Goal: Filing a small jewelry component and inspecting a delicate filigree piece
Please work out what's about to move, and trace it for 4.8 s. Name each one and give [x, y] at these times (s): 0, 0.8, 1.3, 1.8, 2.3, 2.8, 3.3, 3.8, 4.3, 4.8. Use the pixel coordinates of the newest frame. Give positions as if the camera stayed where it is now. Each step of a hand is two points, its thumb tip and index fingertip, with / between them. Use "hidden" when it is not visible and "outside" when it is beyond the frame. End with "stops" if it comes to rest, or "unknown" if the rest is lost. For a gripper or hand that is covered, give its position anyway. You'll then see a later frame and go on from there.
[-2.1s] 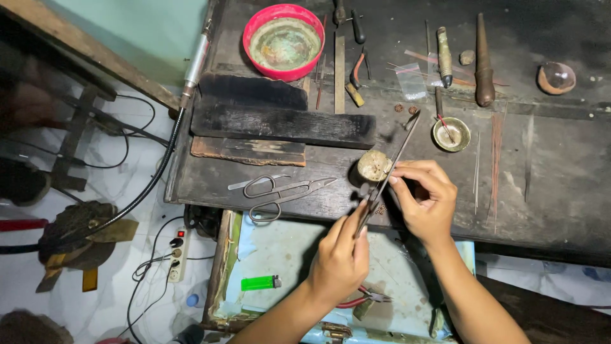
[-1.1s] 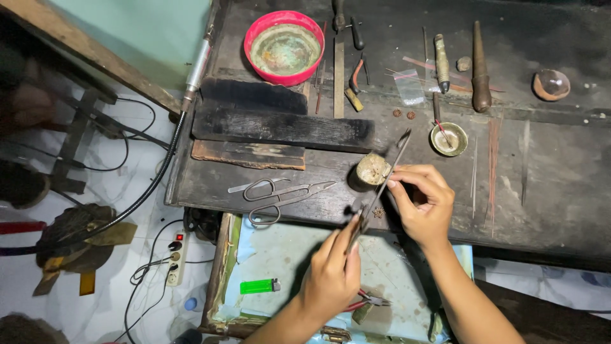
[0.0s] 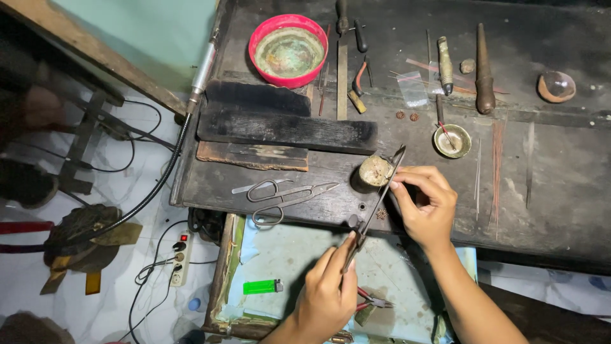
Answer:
jeweler's saw with metal frame: [370, 218] [372, 217] [371, 217] [374, 212] [354, 222] [353, 219] [353, 220] [354, 219] [353, 218] [347, 212]
small silver ring: [390, 177] [390, 177] [390, 177] [391, 177] [412, 174] [414, 193] [413, 198] [414, 205] [415, 173] [400, 173]
left hand: [350, 262]/[352, 234] [353, 262]/[354, 232] [352, 264]/[353, 235] [352, 257]/[355, 228] [344, 262]/[341, 239] [346, 260]/[344, 238] [347, 259]/[346, 236] [346, 258]/[343, 235] [347, 259]/[348, 237] [344, 261]/[345, 245]
right hand: [393, 180]/[393, 178] [394, 180]/[393, 178] [394, 180]/[393, 178] [393, 179]/[393, 178] [414, 180]/[417, 179] [418, 199]/[421, 198] [418, 201]/[420, 199] [418, 203]/[415, 196] [410, 183]/[417, 171] [399, 179]/[405, 168]

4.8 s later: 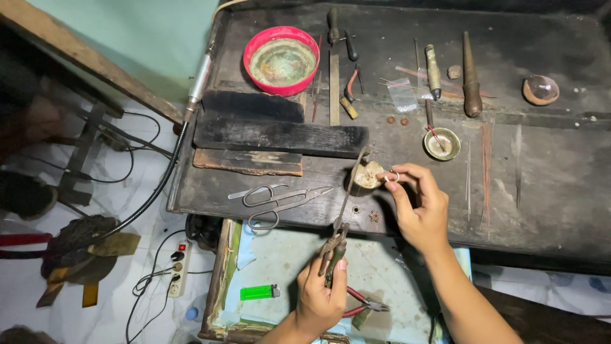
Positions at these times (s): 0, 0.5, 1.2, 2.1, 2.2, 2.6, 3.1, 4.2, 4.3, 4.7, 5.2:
jeweler's saw with metal frame: [342, 216] [342, 216] [336, 218] [351, 228] [354, 225] [363, 223] [380, 209] [378, 202] stops
small silver ring: [392, 177] [393, 176] [382, 193] [387, 176] [388, 176] [384, 176] stops
left hand: [339, 264]/[341, 248] [338, 264]/[342, 254] [336, 262]/[341, 250] [342, 266]/[339, 243] [342, 266]/[340, 242] [343, 270]/[342, 243] [358, 252]/[357, 222] [358, 243]/[358, 216] stops
right hand: [391, 182]/[397, 171] [396, 180]/[396, 171] [379, 198]/[392, 192] [387, 181]/[392, 171] [388, 183]/[398, 164] [390, 181]/[384, 181] stops

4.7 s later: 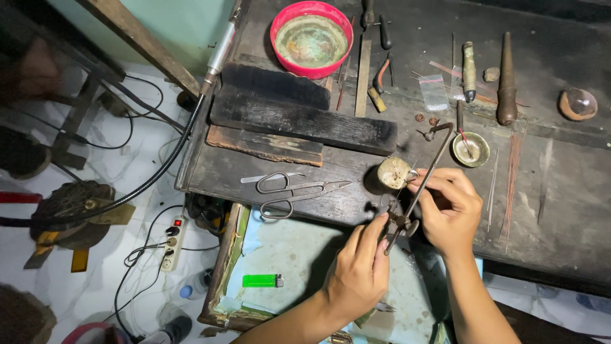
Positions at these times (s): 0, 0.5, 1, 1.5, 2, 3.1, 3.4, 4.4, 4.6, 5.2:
jeweler's saw with metal frame: [409, 203] [408, 201] [408, 200] [410, 200] [410, 198] [407, 201] [408, 203] [398, 212] [396, 214] [387, 224]
left hand: [381, 244]/[385, 215] [380, 243]/[384, 213] [381, 242]/[385, 212] [382, 241]/[384, 210] [383, 241]/[385, 210] [380, 246]/[384, 214] [380, 246]/[382, 214] [373, 257]/[377, 223] [366, 258]/[371, 227] [359, 269]/[363, 239]

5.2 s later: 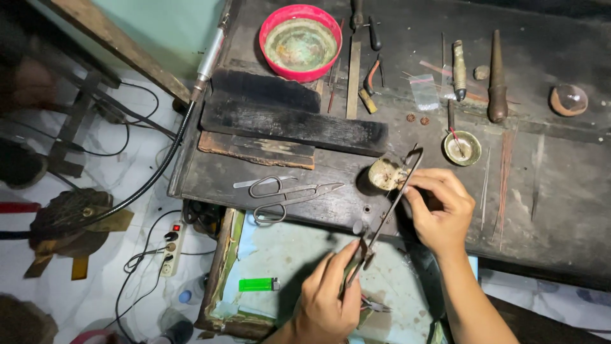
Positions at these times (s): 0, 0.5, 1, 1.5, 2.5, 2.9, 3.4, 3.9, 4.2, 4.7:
jeweler's saw with metal frame: [378, 226] [378, 217] [392, 212] [395, 207] [384, 213] [381, 225] [391, 200] [380, 218] [386, 207] [378, 216]
left hand: [351, 272]/[354, 242] [350, 260]/[356, 232] [366, 258]/[370, 227] [370, 257]/[374, 223] [361, 264]/[369, 229] [355, 275]/[363, 236] [368, 243]/[375, 212] [356, 268]/[365, 233] [362, 252]/[371, 221] [354, 262]/[363, 233]

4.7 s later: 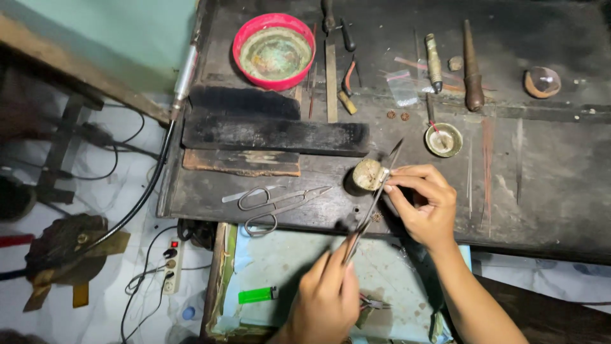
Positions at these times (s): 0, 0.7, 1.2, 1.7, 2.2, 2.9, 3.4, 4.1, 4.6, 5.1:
jeweler's saw with metal frame: [366, 218] [363, 222] [375, 197] [367, 219] [377, 197] [378, 196] [367, 218] [369, 211] [370, 199] [370, 203]
left hand: [347, 266]/[353, 236] [348, 268]/[350, 240] [361, 242]/[363, 214] [349, 271]/[354, 235] [361, 243]/[362, 211] [363, 243]/[363, 210] [352, 270]/[356, 232] [356, 261]/[358, 225] [360, 245]/[362, 215] [358, 250]/[360, 220]

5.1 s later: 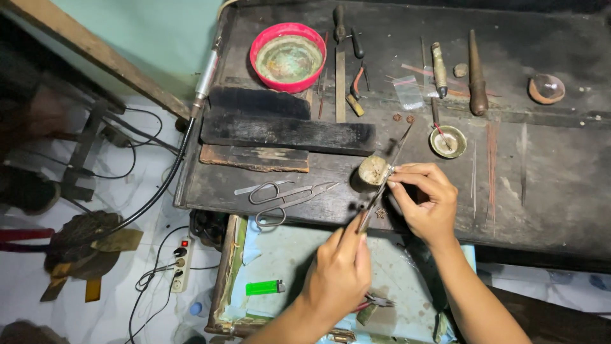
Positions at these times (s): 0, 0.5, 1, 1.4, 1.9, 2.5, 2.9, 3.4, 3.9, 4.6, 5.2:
jeweler's saw with metal frame: [375, 198] [369, 209] [375, 197] [372, 211] [351, 274] [342, 301] stops
small silver ring: [389, 172] [388, 172] [389, 172] [387, 172] [421, 179] [405, 195] [393, 194] [411, 216] [419, 223] stops
metal scissors: [289, 199] [289, 199] [289, 199] [289, 199] [289, 199] [289, 199] [284, 191] stops
left hand: [362, 240]/[365, 212] [359, 245]/[363, 215] [365, 231]/[366, 204] [357, 243]/[361, 216] [309, 318]/[308, 304] [303, 241]/[309, 228] [311, 196]/[311, 190] [320, 192]/[316, 193] [352, 219]/[347, 227] [367, 263]/[362, 260] [370, 259]/[365, 259]
right hand: [393, 179]/[391, 180] [392, 178]/[391, 180] [393, 178]/[391, 179] [393, 179]/[391, 178] [420, 186]/[432, 177] [404, 201]/[417, 190] [396, 203]/[407, 191] [406, 223]/[431, 212] [428, 226]/[425, 225] [422, 234]/[423, 234] [421, 231]/[437, 226]

